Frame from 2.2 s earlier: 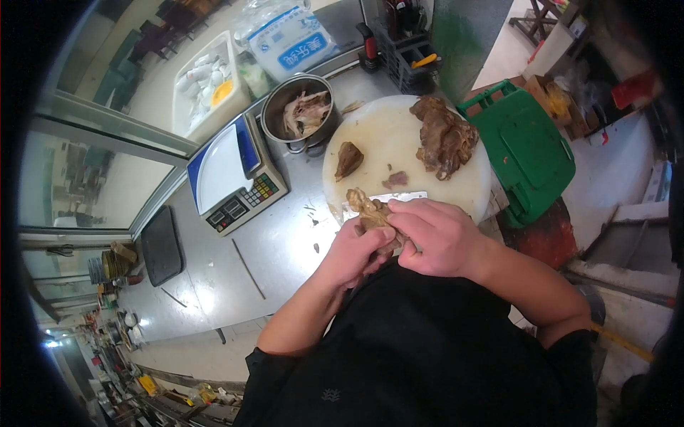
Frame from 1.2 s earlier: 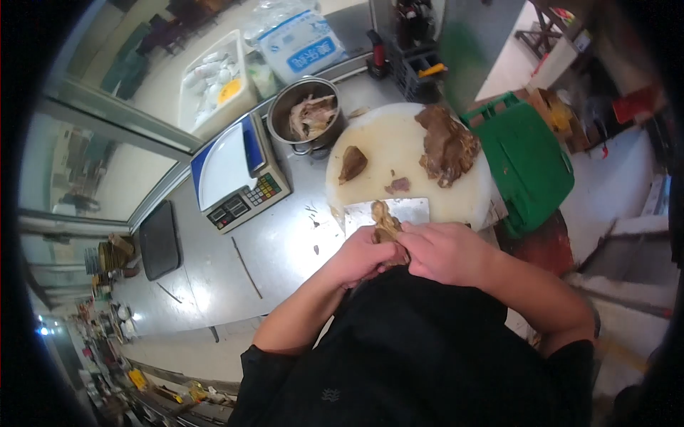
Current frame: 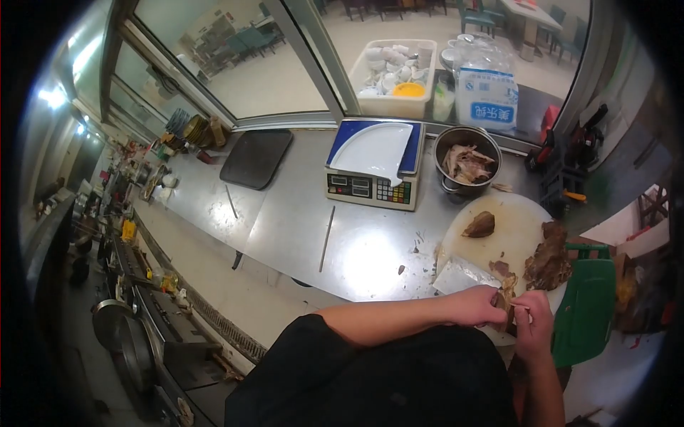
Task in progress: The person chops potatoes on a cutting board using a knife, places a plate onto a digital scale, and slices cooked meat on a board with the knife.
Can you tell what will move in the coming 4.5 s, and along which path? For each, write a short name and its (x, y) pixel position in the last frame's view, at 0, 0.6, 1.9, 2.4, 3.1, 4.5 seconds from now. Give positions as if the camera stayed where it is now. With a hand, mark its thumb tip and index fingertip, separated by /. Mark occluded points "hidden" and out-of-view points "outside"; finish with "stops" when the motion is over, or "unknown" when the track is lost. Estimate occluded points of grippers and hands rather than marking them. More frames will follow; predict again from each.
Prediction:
small chunk of cooked meat: (507, 294) (498, 278) (493, 284) (493, 284) (475, 280) (466, 274)
steel cleaver with dark handle: (466, 278) (466, 278) (466, 278) (466, 278) (466, 278) (492, 290)
left hand: (503, 317)/(498, 318) (498, 298)/(495, 290) (490, 297)/(491, 292) (491, 298)/(490, 293) (474, 289)/(477, 287) (454, 289)/(446, 285)
right hand: (517, 308)/(516, 300) (533, 294)/(521, 298) (545, 299)/(536, 298) (533, 304)/(526, 305) (502, 275)/(498, 272) (508, 337)/(508, 330)

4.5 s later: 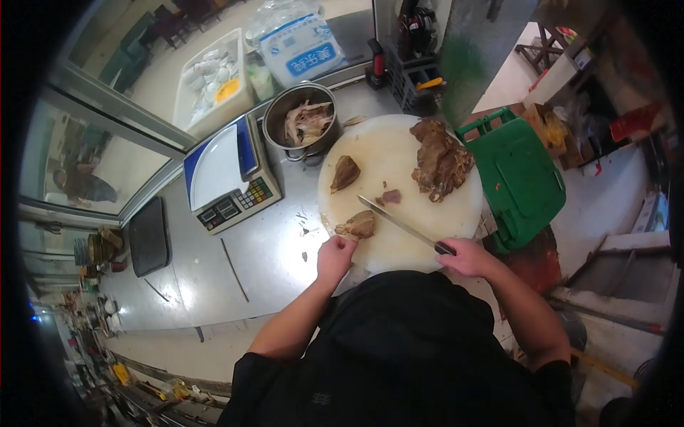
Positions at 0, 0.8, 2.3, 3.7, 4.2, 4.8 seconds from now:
small chunk of cooked meat: (358, 225) (365, 222) (373, 222) (373, 225) (373, 222) (371, 230)
steel cleaver with dark handle: (399, 222) (395, 211) (380, 223) (356, 206) (360, 202) (343, 195)
left hand: (356, 246)/(348, 247) (365, 237)/(362, 216) (374, 241)/(372, 221) stops
right hand: (439, 260)/(436, 251) (428, 252)/(426, 243) (424, 259)/(426, 254) (405, 249)/(407, 245) (407, 253)/(411, 244) (385, 233)/(387, 227)

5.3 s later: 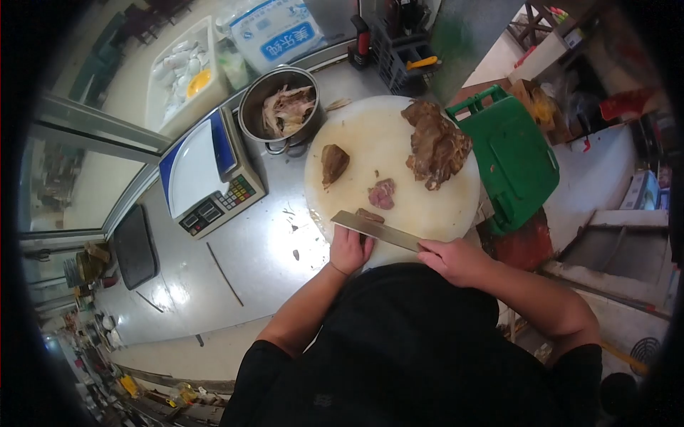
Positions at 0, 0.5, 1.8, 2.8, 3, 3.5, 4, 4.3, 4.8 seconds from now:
small chunk of cooked meat: (369, 218) (366, 224) (366, 218) (367, 220) (365, 219) (360, 232) (365, 221) (364, 219) (359, 233)
steel cleaver with dark handle: (379, 232) (358, 217) (363, 223) (373, 230) (365, 227) (332, 210) (370, 231) (362, 227) (337, 212)
right hand: (423, 257)/(425, 249) (397, 238)/(403, 238) (403, 244)/(413, 248) (414, 254)/(420, 253) (405, 250)/(415, 251) (367, 232)/(378, 229) (410, 256)/(416, 253) (400, 251)/(410, 249) (369, 234)/(382, 236)

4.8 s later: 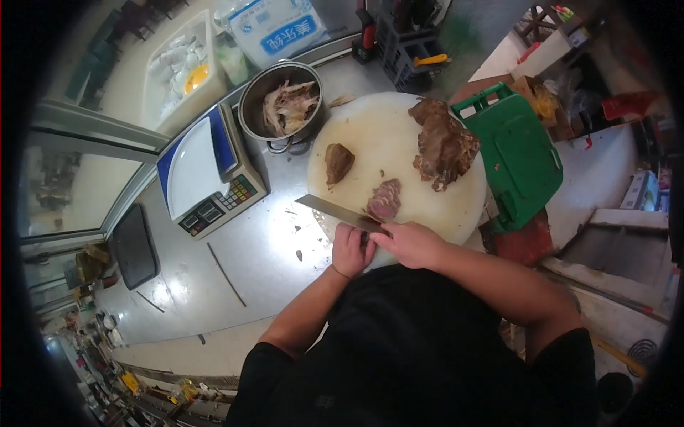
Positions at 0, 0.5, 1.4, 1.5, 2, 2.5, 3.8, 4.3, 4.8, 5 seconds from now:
steel cleaver with dark handle: (343, 215) (377, 235) (354, 215) (367, 222) (370, 229) (336, 213) (352, 223) (365, 215) (375, 243) (372, 240)
right hand: (376, 238)/(388, 239) (418, 258)/(428, 259) (392, 237)/(399, 240) (406, 246)/(413, 248) (407, 251)/(422, 254) (369, 240)/(380, 235) (384, 242)/(402, 243) (398, 234)/(412, 242) (414, 266)/(428, 264) (411, 263)/(428, 260)

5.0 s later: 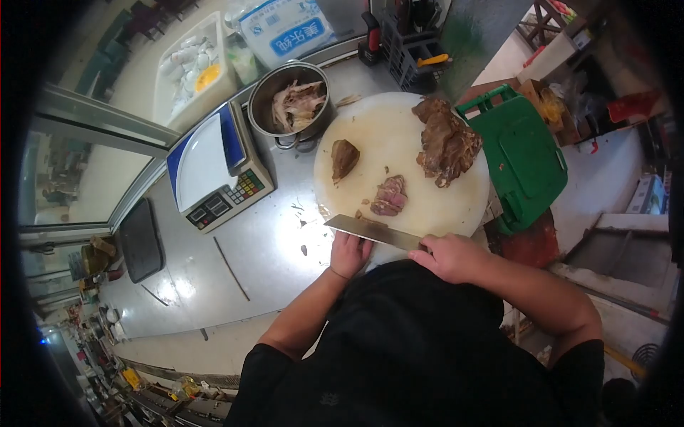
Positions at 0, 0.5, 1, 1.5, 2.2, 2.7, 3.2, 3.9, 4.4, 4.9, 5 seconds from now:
small chunk of cooked meat: (369, 222) (368, 222) (366, 231) (368, 222) (368, 228) (367, 223) (363, 230) (367, 224) (365, 237) stops
steel cleaver with dark handle: (375, 232) (361, 225) (342, 216) (369, 229) (344, 213) (359, 228) (334, 215) (350, 224) (355, 229) (350, 227) (341, 220)
left hand: (371, 239)/(366, 223) (367, 238)/(362, 220) (368, 238)/(364, 228) (368, 237)/(367, 225) (368, 238)/(367, 229) (364, 238)/(366, 224) (366, 240)/(366, 228) (362, 238)/(364, 226) (364, 243)/(369, 231) (360, 239)/(364, 226) (355, 235)/(357, 221)
right hand: (413, 254)/(430, 253) (399, 242)/(416, 244) (377, 234)/(395, 235) (406, 249)/(423, 251) (376, 231)/(393, 235) (395, 247)/(415, 246) (369, 232)/(387, 232) (379, 245)/(400, 243) (392, 248)/(408, 250) (380, 246)/(400, 243) (373, 240)/(392, 237)

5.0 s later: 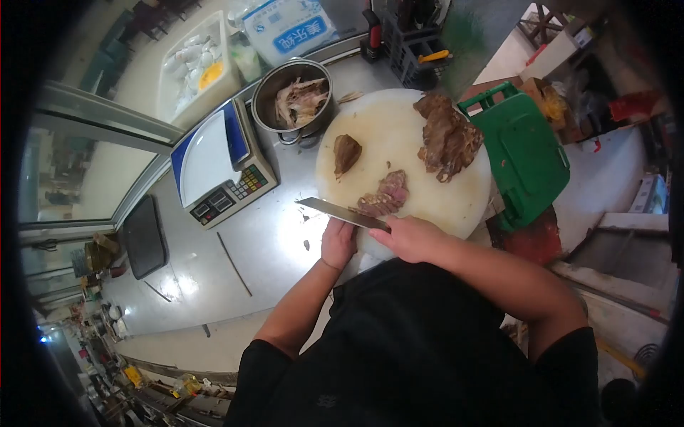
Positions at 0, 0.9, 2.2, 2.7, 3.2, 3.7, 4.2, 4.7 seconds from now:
right hand: (375, 233)/(394, 231) (389, 234)/(405, 237) (371, 229)/(389, 230) (391, 228)/(406, 237) (370, 231)/(388, 231) (385, 235)/(405, 243) (369, 231)/(390, 231) (380, 236)/(400, 240)

